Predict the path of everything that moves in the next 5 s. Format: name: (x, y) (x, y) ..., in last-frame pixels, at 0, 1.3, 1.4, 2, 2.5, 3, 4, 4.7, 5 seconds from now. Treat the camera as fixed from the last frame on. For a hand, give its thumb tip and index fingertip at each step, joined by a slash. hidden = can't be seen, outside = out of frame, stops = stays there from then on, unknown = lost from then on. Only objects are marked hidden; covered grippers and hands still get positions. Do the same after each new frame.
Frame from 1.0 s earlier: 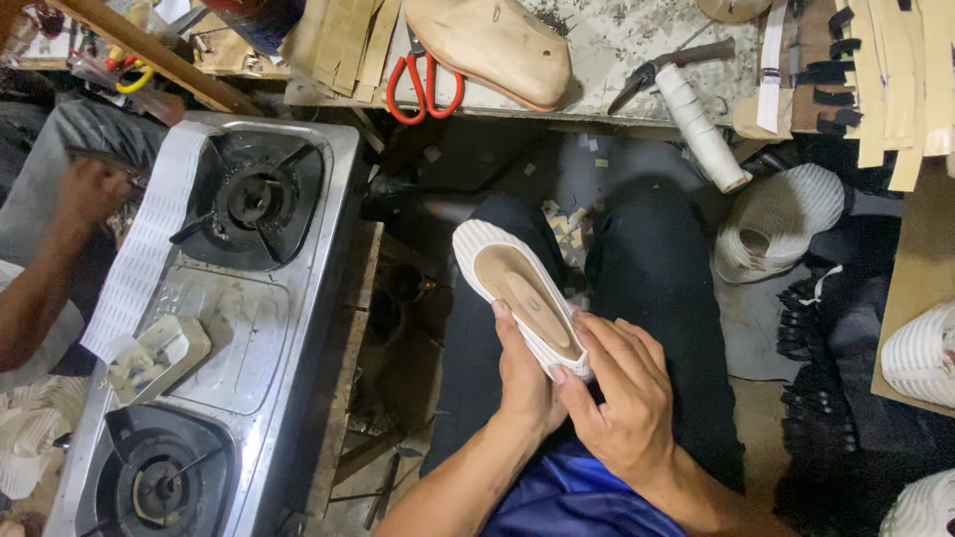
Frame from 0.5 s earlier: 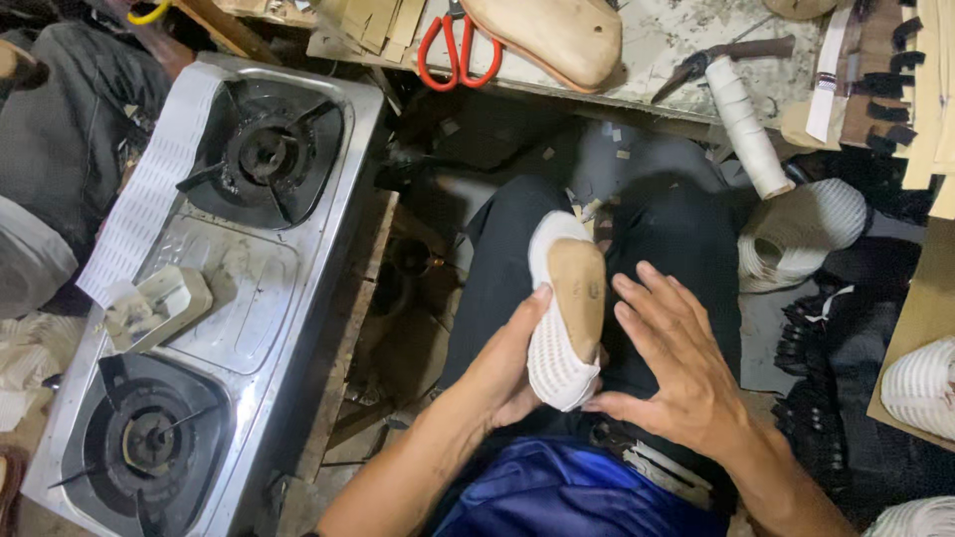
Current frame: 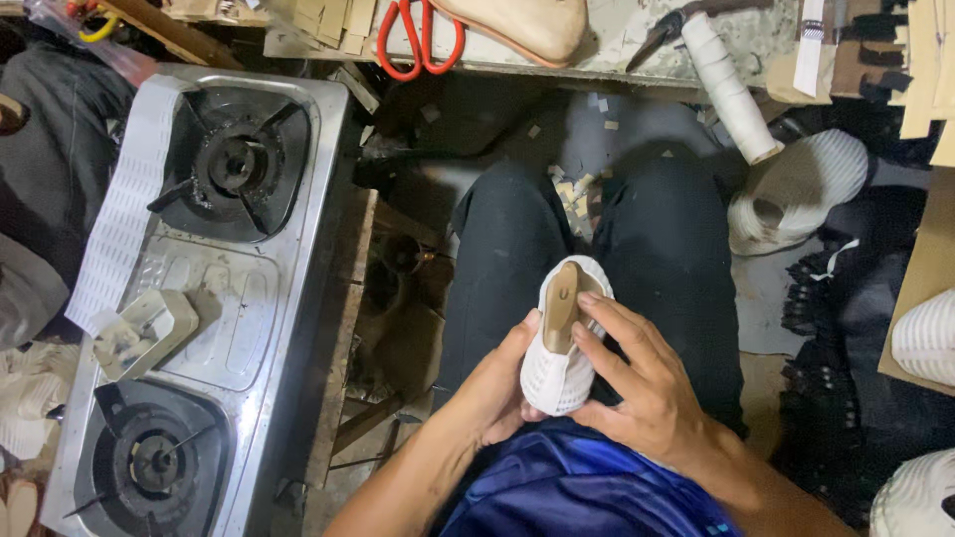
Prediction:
white knit shoe on wooden last: (564, 336) (578, 434) (584, 438) (638, 460) (641, 454) (604, 336) (605, 329) (532, 210) (518, 149)
left hand: (528, 315)/(578, 339) outside/(572, 402) outside/(577, 402) outside/(671, 433) (647, 509)/(658, 460) (523, 209)/(587, 218) (505, 217)/(565, 224) (534, 187)/(539, 152) (552, 168)/(525, 106)
right hand: (562, 405)/(575, 323) (608, 446)/(621, 427) (614, 447)/(625, 429) (687, 511)/(679, 463) outside/(693, 478) (620, 442)/(662, 377) (630, 415)/(667, 373) (620, 337)/(601, 331) (603, 384)/(604, 361)

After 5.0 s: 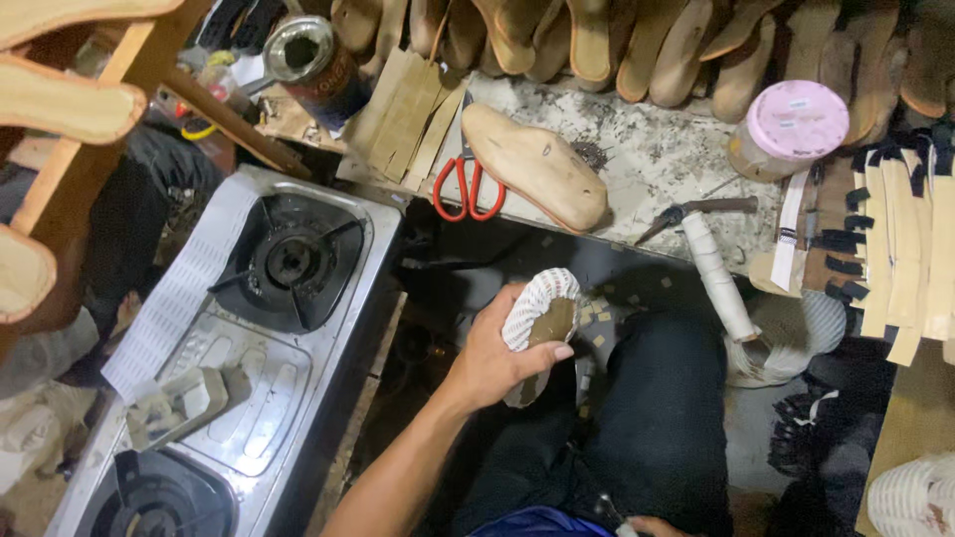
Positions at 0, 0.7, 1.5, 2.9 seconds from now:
white knit shoe on wooden last: (540, 328) (508, 336) (539, 361) (557, 335)
metal lasting pincers with white-wrapped handle: (616, 519) (637, 501) hidden (653, 173)
left hand: (566, 352)/(549, 292) (531, 355)/(507, 301) (513, 383)/(533, 325) (560, 378)/(553, 326)
right hand: (591, 518)/(593, 490) (629, 535)/(608, 468) (697, 533)/(703, 418) (666, 213)/(667, 168)

